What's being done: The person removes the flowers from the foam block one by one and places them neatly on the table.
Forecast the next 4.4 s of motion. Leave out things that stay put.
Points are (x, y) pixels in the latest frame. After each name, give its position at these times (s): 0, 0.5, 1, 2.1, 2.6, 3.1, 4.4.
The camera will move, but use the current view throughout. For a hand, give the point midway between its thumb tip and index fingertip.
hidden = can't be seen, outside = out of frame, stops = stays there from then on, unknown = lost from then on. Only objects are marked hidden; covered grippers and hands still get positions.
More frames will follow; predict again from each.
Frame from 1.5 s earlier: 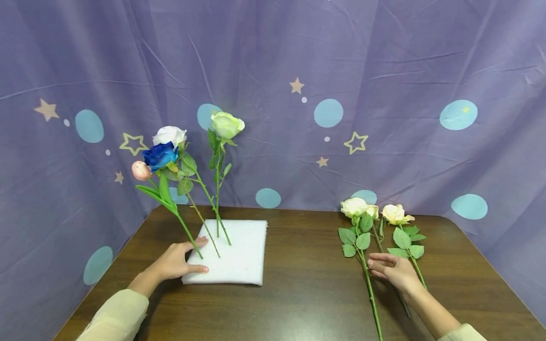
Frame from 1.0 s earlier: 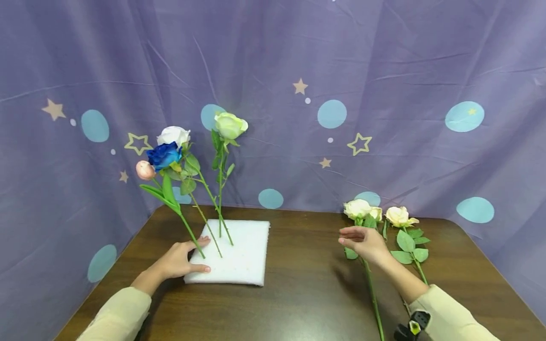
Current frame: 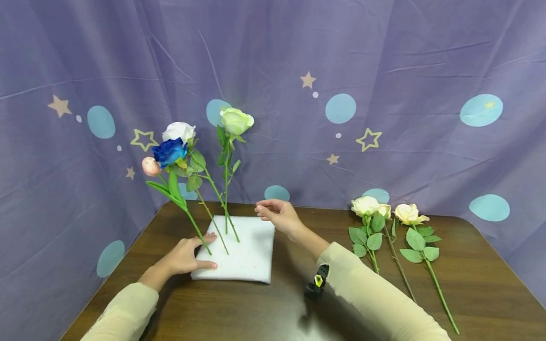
white rose: (207, 173) (207, 173) (228, 181) (246, 172) (252, 166) (258, 195) (304, 232)
right hand: (251, 207) (221, 210) (224, 220) (232, 210) (238, 212) (256, 234) (298, 253)

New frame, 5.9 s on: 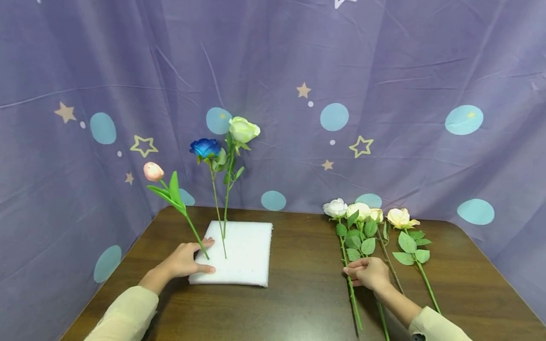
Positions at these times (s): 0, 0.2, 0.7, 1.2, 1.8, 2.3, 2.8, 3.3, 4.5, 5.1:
right hand: (340, 270) (343, 272) (344, 263) (332, 254) (310, 246) (301, 248) (289, 245) (273, 241) (255, 235) (248, 233)

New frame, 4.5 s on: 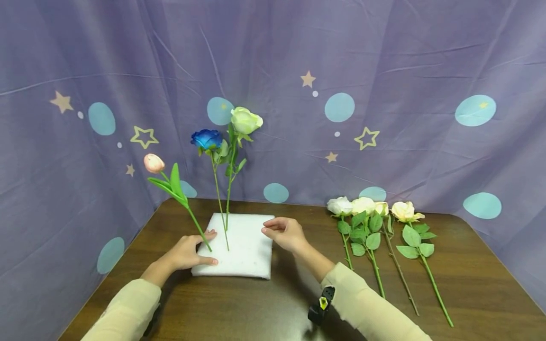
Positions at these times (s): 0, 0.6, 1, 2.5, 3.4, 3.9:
right hand: (257, 228) (251, 226) (246, 224) (230, 219) (217, 223) (216, 225)

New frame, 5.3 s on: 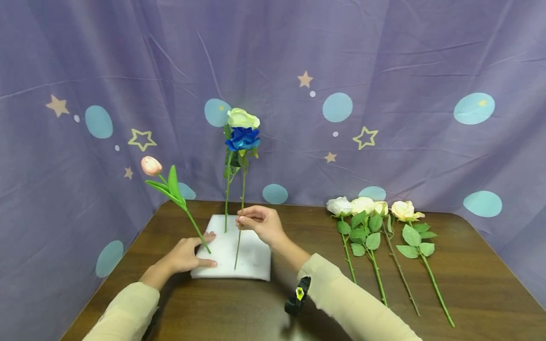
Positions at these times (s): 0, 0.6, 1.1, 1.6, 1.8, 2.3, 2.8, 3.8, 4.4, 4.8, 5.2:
blue rose: (243, 192) (258, 211) (276, 228) (288, 237) (294, 241) (310, 245) (326, 251) (320, 243) stops
right hand: (233, 217) (249, 224) (269, 238) (283, 246) (288, 250) (305, 255) (322, 257) (323, 241) (289, 224) (269, 217) (262, 213)

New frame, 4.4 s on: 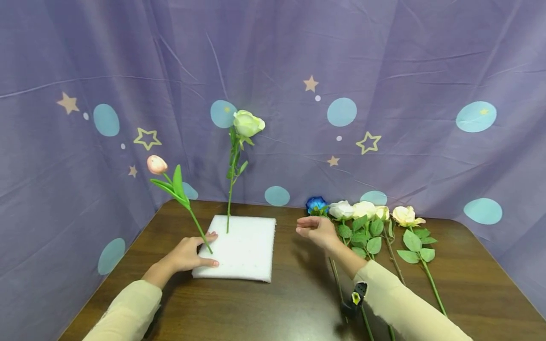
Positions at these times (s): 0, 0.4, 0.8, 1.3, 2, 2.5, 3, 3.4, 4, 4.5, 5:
light green rose: (233, 170) (233, 170) (233, 170) (233, 170) (233, 170) (233, 170) (233, 170) (207, 208) (235, 213) (255, 216) (262, 211)
right hand: (291, 226) (271, 219) (265, 214) (257, 216) (243, 213) (232, 213) (224, 208) (211, 226) unknown

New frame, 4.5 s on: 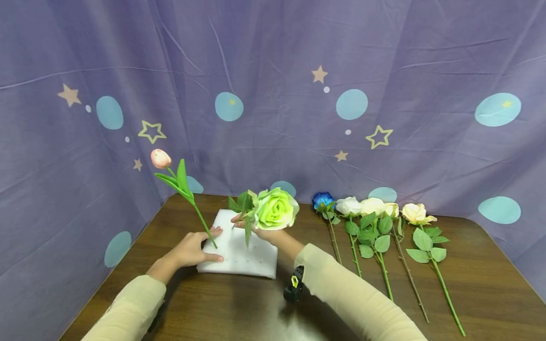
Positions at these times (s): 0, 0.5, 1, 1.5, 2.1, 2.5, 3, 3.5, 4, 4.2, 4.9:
light green rose: (260, 211) (267, 207) (265, 196) (267, 186) (279, 175) (284, 174) (280, 193) (274, 212) (282, 223) (284, 228) (298, 236)
right hand: (228, 221) (230, 222) (232, 217) (233, 210) (247, 206) (258, 207) (263, 216) (265, 234) (275, 244) (279, 249) (294, 259)

